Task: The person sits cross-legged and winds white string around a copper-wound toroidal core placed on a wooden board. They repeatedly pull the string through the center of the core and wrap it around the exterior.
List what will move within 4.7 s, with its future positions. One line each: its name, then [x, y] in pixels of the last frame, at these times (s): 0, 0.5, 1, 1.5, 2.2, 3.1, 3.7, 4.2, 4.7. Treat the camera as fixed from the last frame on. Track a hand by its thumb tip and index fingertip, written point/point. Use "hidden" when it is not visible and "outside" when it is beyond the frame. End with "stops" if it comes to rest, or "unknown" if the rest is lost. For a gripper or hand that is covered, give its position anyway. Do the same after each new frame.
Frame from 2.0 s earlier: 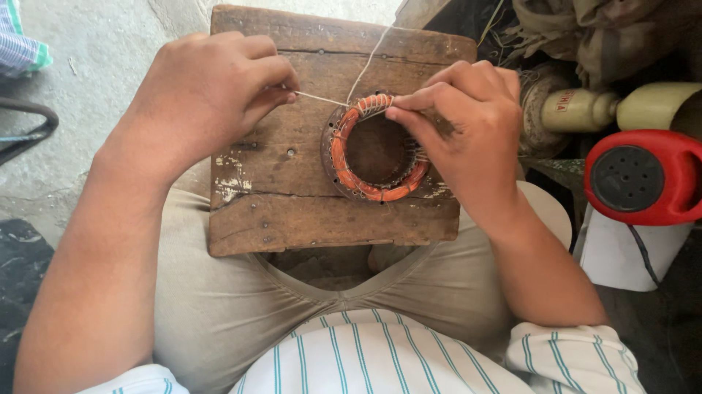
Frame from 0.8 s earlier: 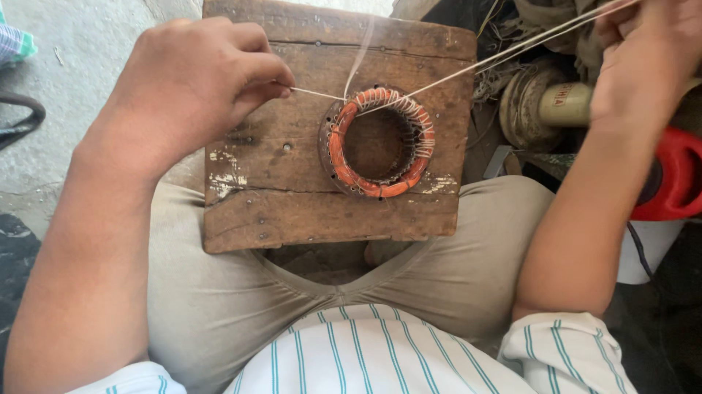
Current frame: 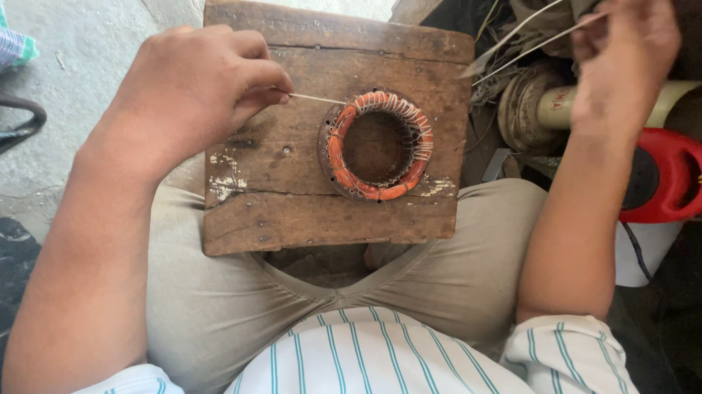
white string: [329, 101] [346, 103] [352, 133] [344, 134] [325, 125] [348, 124] [355, 119] [369, 109] [412, 158]
left hand: [276, 97]/[276, 90] [336, 103]/[330, 92] [329, 133]/[333, 122] [332, 124]/[324, 108] [317, 91]/[304, 82] [345, 125]/[332, 116] [347, 110]/[338, 96] [358, 107]/[353, 94] [335, 102]/[339, 102]
right hand: outside/[608, 8] [343, 169]/[404, 73] [369, 218]/[387, 63] [378, 153]/[383, 84] [367, 151]/[371, 123] [356, 145]/[367, 116] [357, 154]/[361, 111] [384, 119]/[385, 128] [656, 71]/[600, 105]

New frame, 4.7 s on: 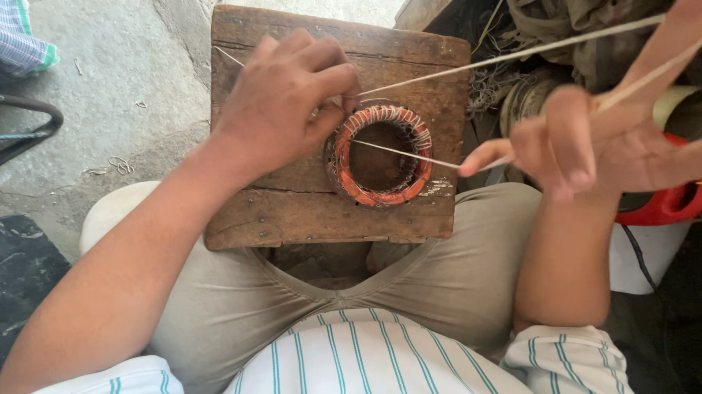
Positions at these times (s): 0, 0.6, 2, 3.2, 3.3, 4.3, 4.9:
white string: [408, 154] [330, 115] [404, 108] [406, 105] [397, 109] [371, 120] [369, 123]
left hand: [334, 99]/[337, 99] [279, 23]/[279, 17] [313, 107]/[314, 100] stops
right hand: [648, 68]/[593, 102] [376, 137]/[388, 118] outside outside [481, 31]/[509, 18] [413, 106]/[419, 108] [392, 120]/[402, 105]

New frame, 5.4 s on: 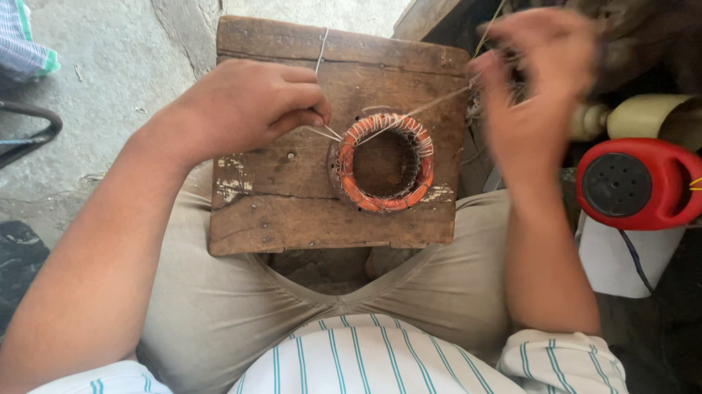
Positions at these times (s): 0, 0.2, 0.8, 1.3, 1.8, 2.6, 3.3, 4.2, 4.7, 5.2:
white string: [395, 124] [368, 133] [366, 136] [388, 125] [331, 132] [355, 127] [362, 127] [406, 147] [374, 137] [385, 129]
left hand: [315, 121]/[316, 114] [315, 123]/[316, 115] [313, 123]/[313, 115] [313, 124]/[314, 116] [315, 122]/[321, 102] [349, 134]/[340, 104] [355, 147]/[345, 125] outside/[154, 61] [230, 18]/outside [318, 131]/[311, 118]
right hand: [482, 78]/[499, 52] [399, 129]/[411, 120] [396, 144]/[407, 120] [434, 111]/[452, 79] [529, 34]/[552, 7] [374, 137]/[372, 123] [385, 130]/[383, 120] [676, 119]/[609, 81] [429, 114]/[445, 78] [525, 21]/[529, 23]

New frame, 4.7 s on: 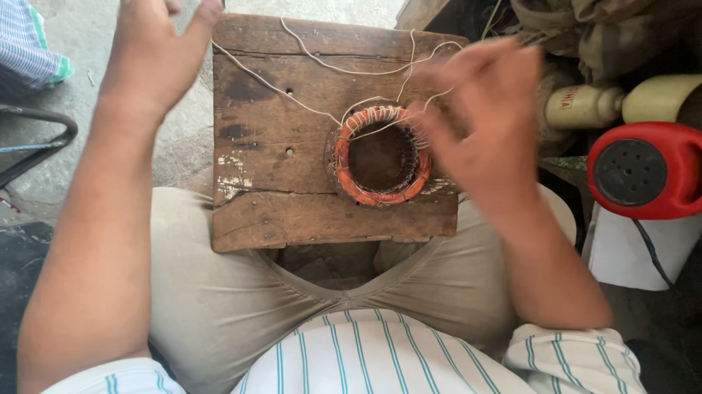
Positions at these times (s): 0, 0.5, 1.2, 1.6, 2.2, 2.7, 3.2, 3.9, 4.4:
white string: [373, 129] [382, 121] [396, 111] [363, 128] [383, 119] [393, 107] [362, 125] [371, 128] [388, 114]
left hand: [221, 13]/outside [313, 125]/[306, 112] [302, 120]/[300, 110] [303, 120]/[302, 110] [298, 117]/[297, 106] stops
right hand: [424, 103]/[438, 65] outside/[529, 2] unknown

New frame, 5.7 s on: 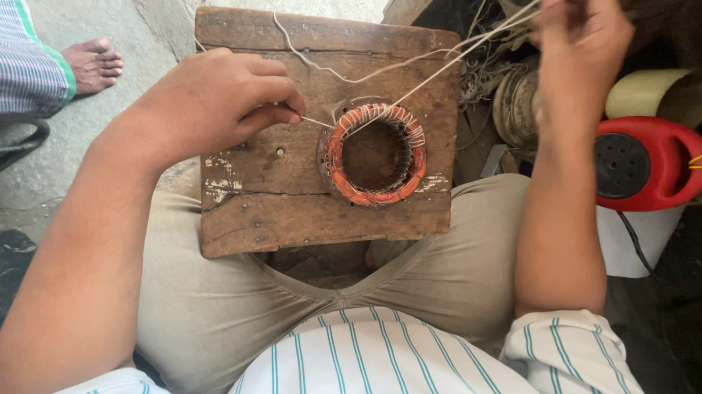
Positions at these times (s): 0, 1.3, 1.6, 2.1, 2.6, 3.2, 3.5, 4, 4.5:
white string: [393, 106] [343, 117] [356, 121] [355, 107] [356, 104] [410, 115] [359, 134] [374, 125] [354, 128]
left hand: [288, 119]/[288, 108] [326, 98]/[330, 83] [349, 119]/[330, 102] [351, 109]/[329, 97] [353, 108]/[337, 108] [321, 75]/[288, 121] [223, 3]/[230, 99] outside/[181, 7] [306, 87]/[294, 23]
right hand: outside/[539, 5] [385, 113]/[391, 105] [372, 130]/[379, 107] [366, 132]/[377, 100] [343, 158]/[379, 101] [655, 140]/[520, 173] [508, 229]/[445, 208] [507, 42]/[515, 15] [364, 134]/[376, 125]

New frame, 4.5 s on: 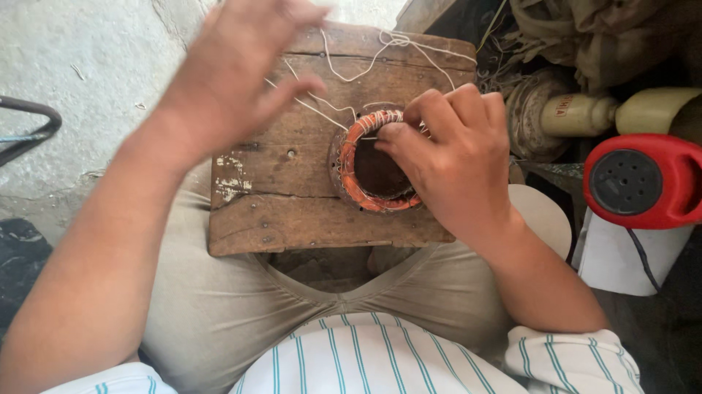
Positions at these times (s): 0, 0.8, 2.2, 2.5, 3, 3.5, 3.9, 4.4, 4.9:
white string: [367, 138] [383, 131] [410, 118] [373, 135] [400, 122] [407, 116] [373, 136] [397, 121] [420, 111]
right hand: [377, 143]/[389, 135] [423, 130]/[440, 106] outside [395, 137]/[406, 119] [480, 69]/[515, 35] [563, 10]/[578, 3] [396, 133]/[411, 117] [517, 61]/[537, 32] [503, 57]/[508, 55]

